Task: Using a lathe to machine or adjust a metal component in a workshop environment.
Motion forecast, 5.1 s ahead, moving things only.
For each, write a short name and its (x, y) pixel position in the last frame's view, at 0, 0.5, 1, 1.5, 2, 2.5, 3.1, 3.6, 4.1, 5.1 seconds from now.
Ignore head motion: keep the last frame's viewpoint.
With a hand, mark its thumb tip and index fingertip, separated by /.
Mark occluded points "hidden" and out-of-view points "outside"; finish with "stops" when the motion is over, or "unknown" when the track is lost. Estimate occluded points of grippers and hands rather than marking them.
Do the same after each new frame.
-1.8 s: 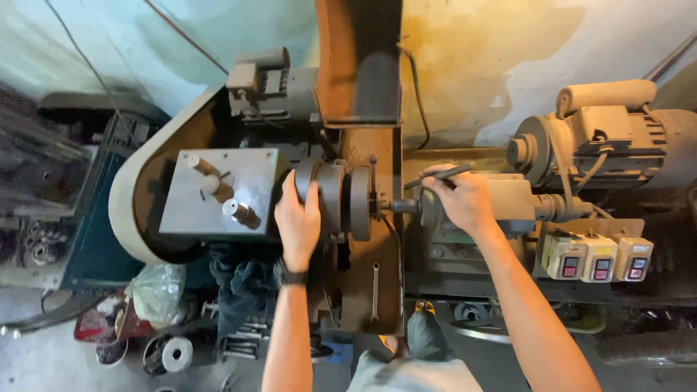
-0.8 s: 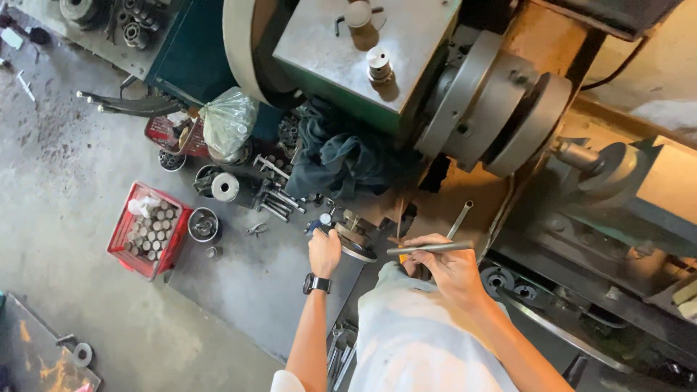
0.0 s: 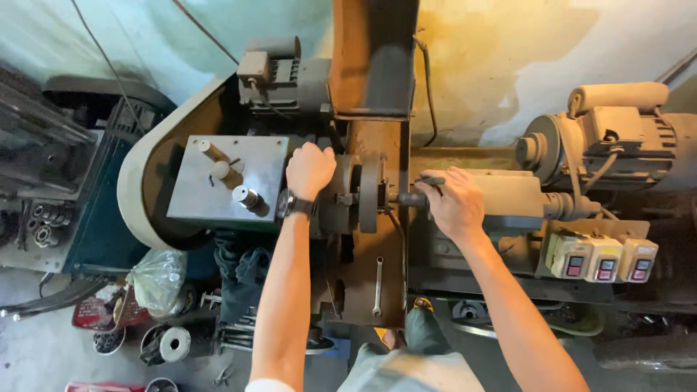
metal rod: (431, 181) (438, 177) (488, 209) (363, 308) (378, 295) (448, 169) (448, 169) (478, 165) (472, 228) (394, 135)
round steel lathe chuck: (342, 194) (340, 194) (348, 193) (352, 180) (352, 180) (347, 186) (342, 192) (351, 187) (348, 188) (344, 196)
metal handwheel with crank handle: (314, 344) (314, 344) (303, 333) (297, 326) (303, 325) (322, 334) stops
left hand: (329, 151)/(312, 156) (332, 259)/(317, 239) (328, 192)/(308, 174) (280, 322)/(267, 333) (279, 315)/(269, 323) (335, 145)/(318, 144) (333, 257)/(318, 240) (328, 186)/(307, 169) (324, 227)/(313, 211) (333, 153)/(317, 163)
right hand: (416, 182)/(422, 175) (425, 181)/(432, 173) (472, 208)/(470, 197) (352, 318)/(343, 309) (362, 304)/(358, 298) (432, 169)/(436, 169) (436, 173)/(438, 165) (458, 164)/(454, 166) (462, 223)/(450, 223) (384, 140)/(395, 155)

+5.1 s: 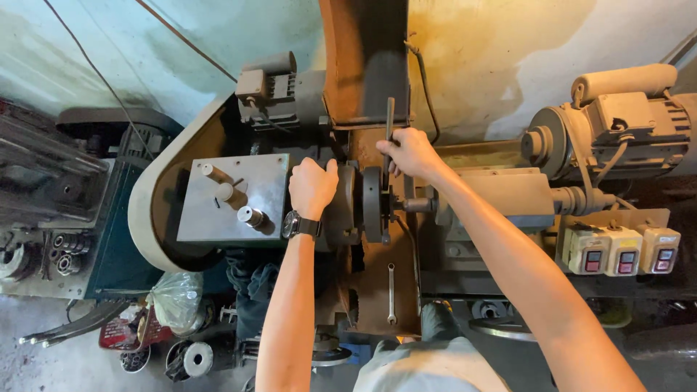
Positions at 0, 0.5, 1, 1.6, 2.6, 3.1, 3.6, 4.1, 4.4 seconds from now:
metal rod: (389, 142) (457, 143) (449, 159) (464, 271) (405, 291) (459, 159) (455, 165) (458, 163) (463, 165)
metal handwheel with crank handle: (321, 355) (321, 355) (321, 355) hidden (315, 341) (326, 345) stops
left hand: (331, 163)/(315, 174) (324, 189)/(306, 176) (329, 170)/(312, 159) (307, 310)/(302, 295) (293, 328)/(272, 335) (337, 155)/(319, 152) (331, 232)/(309, 216) (336, 161)/(318, 154) (328, 200)/(309, 185)
right hand: (379, 147)/(392, 161) (443, 150)/(449, 153) (436, 163)/(447, 167) (450, 258)/(438, 261) (395, 295)/(387, 289) (447, 162)/(446, 160) (441, 165)/(442, 165) (445, 163)/(447, 164) (449, 164)/(450, 165)

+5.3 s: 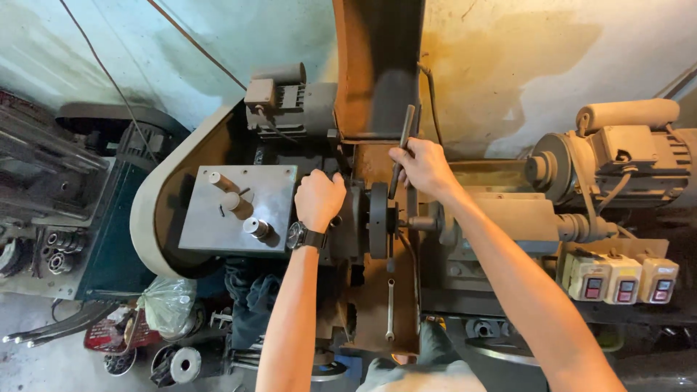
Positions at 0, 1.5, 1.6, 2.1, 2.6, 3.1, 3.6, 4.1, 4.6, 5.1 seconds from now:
metal rod: (402, 150) (457, 182) (459, 181) (417, 152) (406, 145) (464, 168) (465, 170) (471, 169) (446, 152) (447, 149)
left hand: (336, 177)/(322, 185) (330, 208)/(311, 191) (330, 233)/(307, 215) (335, 178)/(322, 173) (335, 176)/(320, 184) (330, 240)/(307, 222) (336, 180)/(320, 170) (331, 246)/(304, 231) (334, 177)/(321, 188) (335, 176)/(320, 181)
right hand: (394, 151)/(399, 168) (449, 187)/(449, 185) (451, 185)/(450, 184) (413, 145)/(413, 160) (401, 143)/(405, 158) (454, 172)/(464, 179) (453, 175)/(466, 181) (462, 172)/(465, 174) (445, 144)/(435, 150) (441, 144)/(436, 148)

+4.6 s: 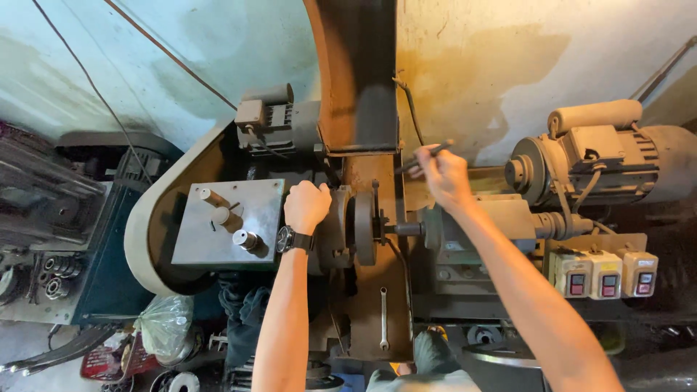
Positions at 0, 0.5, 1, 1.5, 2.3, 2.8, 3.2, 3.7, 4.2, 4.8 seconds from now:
metal rod: (425, 157) (425, 154) (435, 172) (448, 161) (386, 329) (422, 299) (447, 178) (438, 191) stops
round steel lathe chuck: (339, 228) (341, 222) (336, 225) (343, 217) (349, 212) (349, 212) (343, 217) (340, 219) stops
metal handwheel with crank handle: (313, 382) (313, 382) (313, 382) (313, 382) (312, 366) (310, 365) (317, 373) stops
left hand: (324, 187)/(312, 199) (323, 184)/(310, 190) (331, 283)/(308, 265) (323, 208)/(305, 194) (285, 358)/(288, 364) (286, 352)/(272, 360) (329, 197)/(313, 185) (323, 237)/(303, 222) (327, 183)/(313, 175) (333, 278)/(307, 262)
right hand: (423, 149)/(415, 156) (419, 149)/(416, 153) (428, 175)/(432, 174) (443, 160)/(442, 163) (387, 326)/(378, 328) (428, 294)/(416, 294) (438, 183)/(437, 177) (427, 194)/(430, 190) stops

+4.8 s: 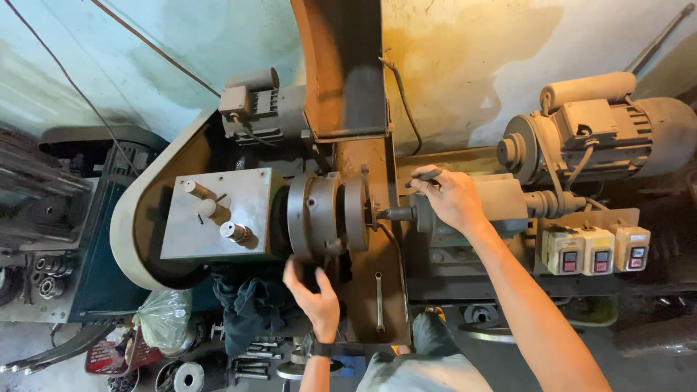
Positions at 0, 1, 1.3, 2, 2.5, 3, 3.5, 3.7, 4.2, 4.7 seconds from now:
metal rod: (423, 179) (367, 155) (399, 131) (429, 157) (431, 160) (431, 160) (373, 151) (371, 153) (432, 149) (428, 148)
left hand: (321, 272)/(294, 258) (308, 177)/(299, 191) (309, 178)/(297, 190) (304, 228)/(276, 216) (306, 235)/(279, 218) (308, 182)/(293, 176) (311, 178)/(295, 181) (310, 179)/(293, 181) (308, 239)/(287, 223) (305, 178)/(290, 170)
right hand: (415, 184)/(417, 176) (360, 155)/(368, 170) (389, 135)/(391, 146) (419, 165)/(433, 167) (421, 165)/(436, 168) (418, 159)/(433, 164) (362, 148)/(374, 162) (359, 151)/(374, 165) (422, 156)/(434, 161) (419, 156)/(435, 162)

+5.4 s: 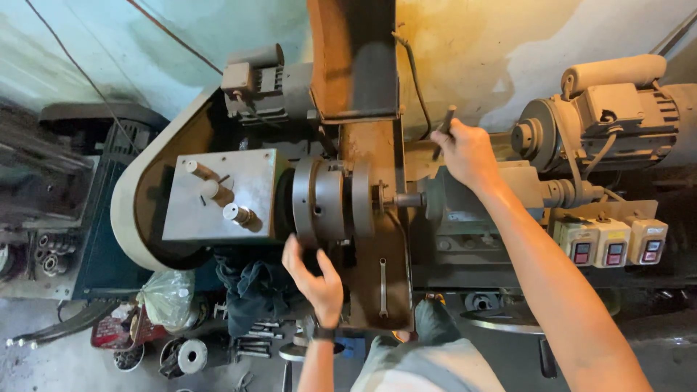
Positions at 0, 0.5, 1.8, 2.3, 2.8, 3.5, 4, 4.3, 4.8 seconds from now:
metal rod: (443, 133) hidden (396, 285) stops
combination wrench: (383, 287) (383, 287) (394, 219) (391, 220) (400, 223) (392, 217) (392, 216) (396, 224) (398, 221)
left hand: (320, 250)/(295, 238) (321, 154)/(306, 160) (316, 159)/(301, 162) (316, 159)/(301, 162) (311, 182)/(298, 172) (315, 180)/(298, 171) (314, 178)/(298, 171) (315, 180)/(298, 171) (318, 200)/(297, 182)
right hand: (429, 139)/(445, 143) (384, 271)/(382, 273) (390, 215)/(392, 211) (388, 215)/(389, 215) (400, 217)/(400, 219) (388, 217)/(391, 209) (389, 216)/(390, 211) (396, 217)/(396, 212) (395, 218)/(395, 213)

